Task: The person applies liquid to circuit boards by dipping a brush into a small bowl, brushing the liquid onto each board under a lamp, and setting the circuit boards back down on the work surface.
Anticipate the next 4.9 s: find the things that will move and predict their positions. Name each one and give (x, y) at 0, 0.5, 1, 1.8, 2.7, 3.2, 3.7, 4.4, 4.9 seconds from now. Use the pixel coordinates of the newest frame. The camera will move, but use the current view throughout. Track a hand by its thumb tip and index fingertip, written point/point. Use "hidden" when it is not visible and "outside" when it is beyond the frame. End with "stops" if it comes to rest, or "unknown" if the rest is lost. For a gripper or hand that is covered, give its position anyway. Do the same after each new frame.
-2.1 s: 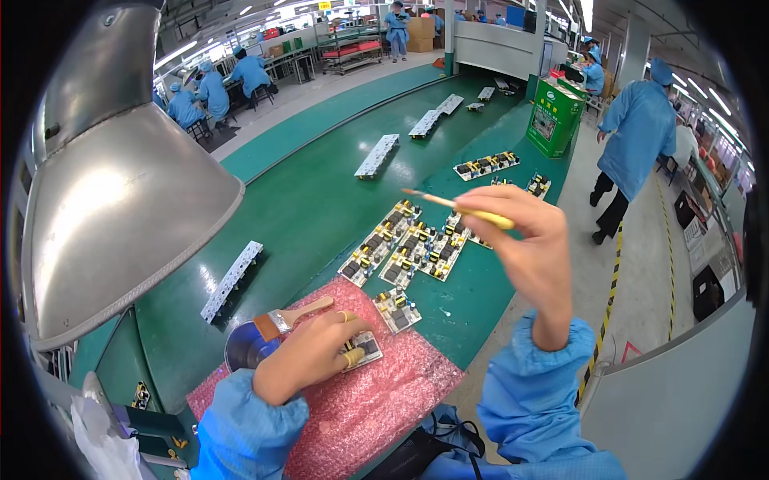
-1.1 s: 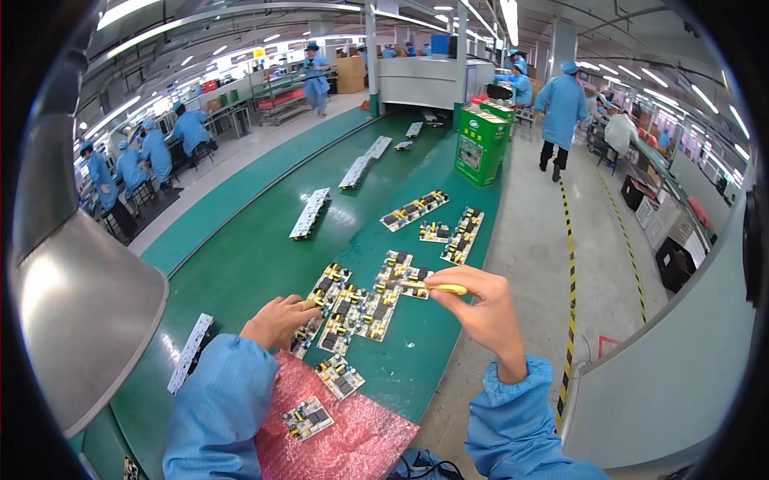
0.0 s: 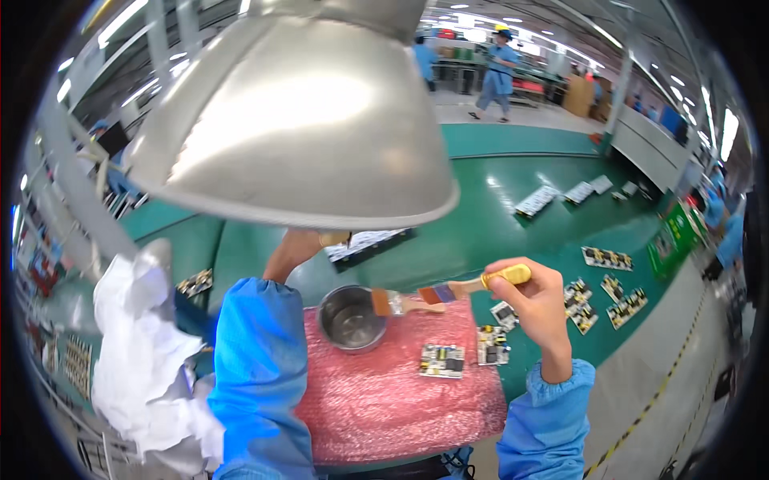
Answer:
yellow-handled brush: (475, 284) (355, 297) (361, 278) (356, 278) (322, 239) (300, 241) hidden hidden hidden
long circuit board with white back: (336, 238) (260, 236) (255, 223) (252, 228) (272, 240) (294, 255) (260, 253) (245, 262) (257, 253)
left hand: (346, 238)/(344, 220) (236, 252)/(247, 226) (207, 249)/(241, 221) (204, 253)/(240, 223) (237, 255)/(277, 226) (261, 257)/(297, 230) (231, 254)/(268, 222) (221, 250)/(255, 220) (233, 262)/(268, 226)
right hand: (495, 280)/(492, 270) (355, 292)/(359, 285) (364, 266)/(368, 258) (356, 260)/(360, 251) (403, 221)/(408, 204) (359, 234)/(366, 215) (402, 227)/(414, 204) (440, 201)/(442, 195) (389, 226)/(391, 216)

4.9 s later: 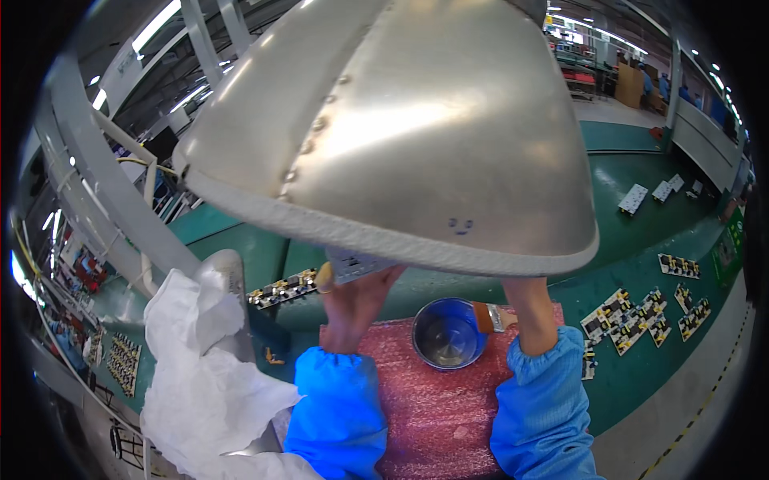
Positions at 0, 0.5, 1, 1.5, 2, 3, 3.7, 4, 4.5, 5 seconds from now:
long circuit board with white back: (361, 264) (366, 266) (371, 268) (339, 271) (338, 266) (367, 266) (382, 265) (383, 261) hidden hidden
right hand: (503, 233)/(504, 220) (484, 243)/(487, 230) (470, 251)/(473, 230) (522, 234)/(527, 214) (499, 245)/(504, 218) (464, 256)/(464, 236) (440, 269)/(449, 237) (450, 274)/(460, 238) (480, 251)/(480, 237) (522, 214)/(525, 205)

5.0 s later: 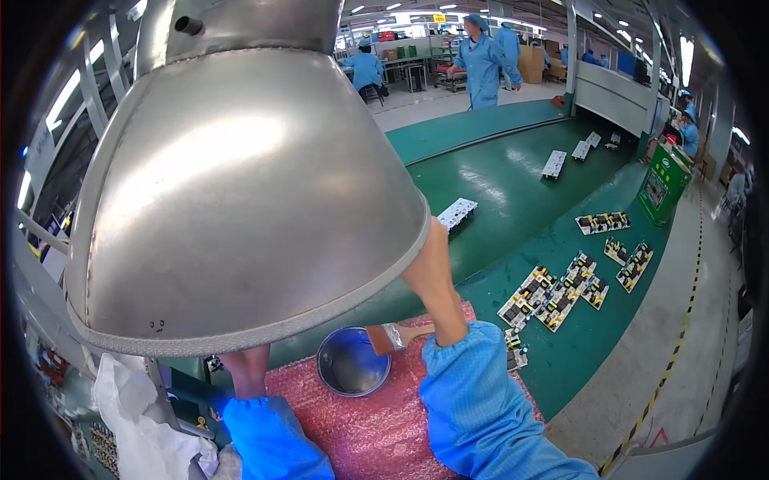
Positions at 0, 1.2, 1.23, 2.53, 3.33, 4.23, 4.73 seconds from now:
yellow-handled brush: hidden hidden hidden (349, 337) (342, 317) (293, 316) (268, 315)
long circuit board with white back: hidden hidden hidden (172, 321) (168, 321) (175, 335) (207, 334)
left hand: (200, 323)/(225, 296) (256, 304)/(243, 296) (254, 304)/(241, 296) (178, 324)/(199, 307) (182, 323)/(205, 292) (200, 330)/(227, 289) (229, 322)/(256, 292)
right hand: (385, 232)/(388, 222) (401, 236)/(398, 226) (398, 236)/(395, 227) (343, 326)/(341, 307) (344, 297)/(347, 280) (375, 266)/(375, 246) (317, 288)/(318, 263)

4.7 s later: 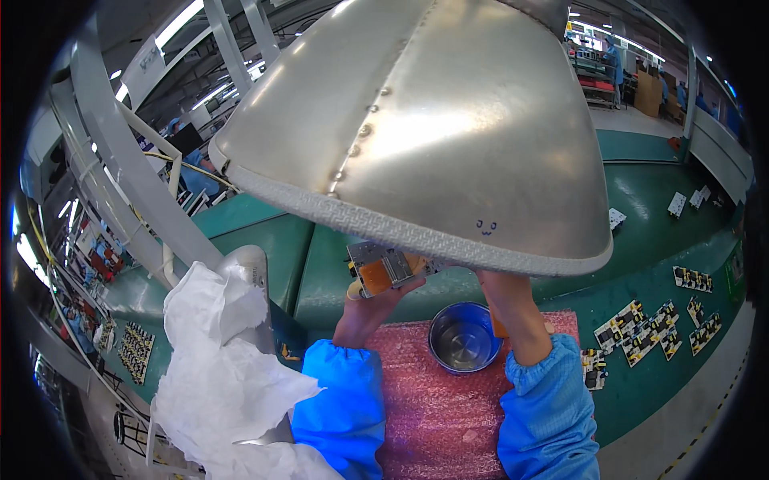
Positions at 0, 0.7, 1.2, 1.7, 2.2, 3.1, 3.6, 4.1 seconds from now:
long circuit board with white back: (390, 264) (375, 265) (378, 276) (395, 275) (376, 268) (366, 263) (342, 263) (366, 263)
left hand: (357, 265)/(392, 243) (331, 255)/(373, 231) (343, 264)/(377, 239) (374, 274)/(391, 255) (338, 262)/(380, 239) (320, 258)/(359, 230) (323, 260)/(360, 233) (337, 263)/(375, 236)
right hand: (462, 255)/(468, 232) (525, 236)/(528, 223) (509, 241)/(512, 226) (487, 251)/(494, 232) (514, 248)/(519, 229) (505, 254)/(507, 232) (493, 257)/(494, 237) (483, 272)/(484, 250)

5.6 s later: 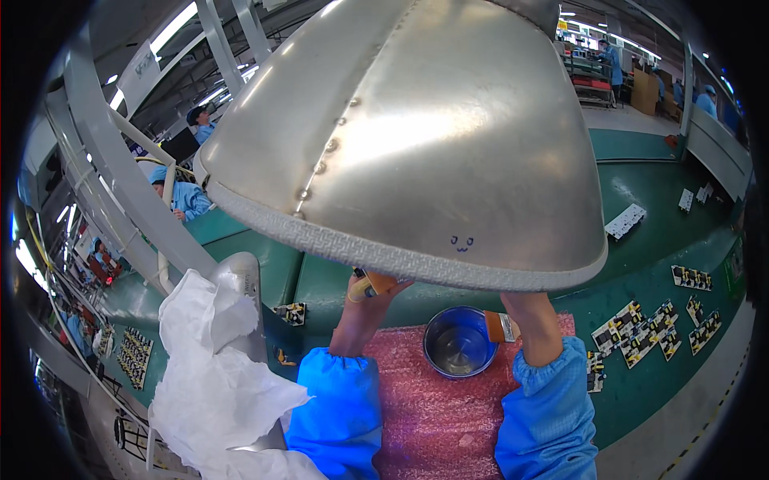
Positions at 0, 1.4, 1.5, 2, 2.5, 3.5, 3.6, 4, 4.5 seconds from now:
yellow-handled brush: (380, 283) hidden hidden (501, 229) (501, 234) (464, 299) (464, 295) (450, 310) (468, 319)
long circuit board with white back: (370, 281) (433, 269) (438, 268) (438, 268) (438, 268) (438, 268) (438, 268) (438, 268) hidden
long circuit board with white back: (288, 314) (288, 314) (288, 314) hidden hidden (364, 308) (360, 305) (363, 304) (369, 307)
left hand: (363, 271)/(380, 254) (362, 263)/(353, 255) (333, 283)/(323, 277) (323, 312)/(312, 308) (341, 311)/(328, 305) (359, 303)/(333, 300) (357, 304)/(328, 303) (363, 298)/(334, 299) (387, 304)/(361, 296)
right hand: (482, 260)/(486, 236) (546, 234)/(564, 210) (550, 235)/(567, 212) (542, 217)/(551, 212) (534, 219)/(538, 211) (484, 273)/(484, 252) (468, 282)/(469, 269) (451, 297)/(451, 281) (467, 297)/(470, 296)

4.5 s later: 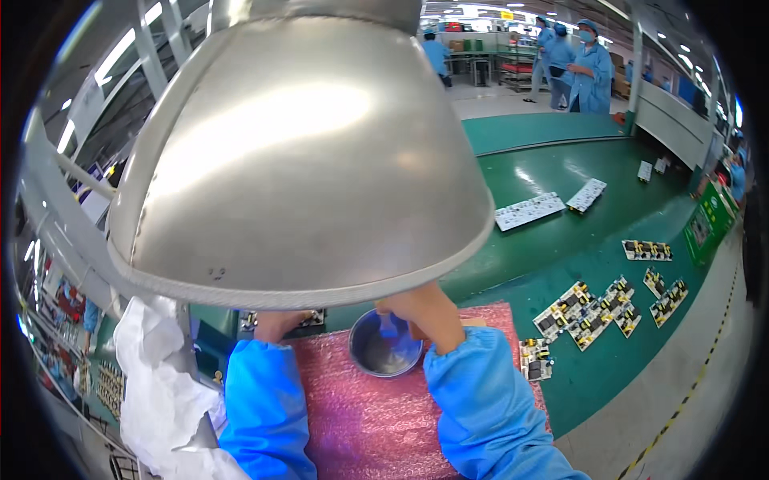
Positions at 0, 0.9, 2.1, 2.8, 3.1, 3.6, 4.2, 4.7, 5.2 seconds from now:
yellow-handled brush: (387, 322) (376, 314) (385, 312) (385, 300) (398, 291) (311, 272) (307, 282) hidden hidden
long circuit board with white back: (284, 319) (283, 323) hidden (270, 262) (271, 264) (290, 278) (271, 289) (256, 294) (254, 298)
left hand: (317, 313)/(294, 308) (312, 322)/(287, 310) (280, 296)/(276, 287) (226, 278)/(257, 261) (226, 278)/(262, 257) (259, 293)/(284, 260) (263, 290)/(284, 260) (237, 292)/(265, 258) (235, 296)/(267, 258)
right hand: (383, 300)/(386, 299) (373, 290)/(372, 272) (383, 283)/(380, 270) (385, 286)/(382, 277) (415, 273)/(414, 259) (385, 257)/(384, 239) (378, 267)/(380, 251) (416, 240)/(420, 224) (438, 220)/(444, 204)

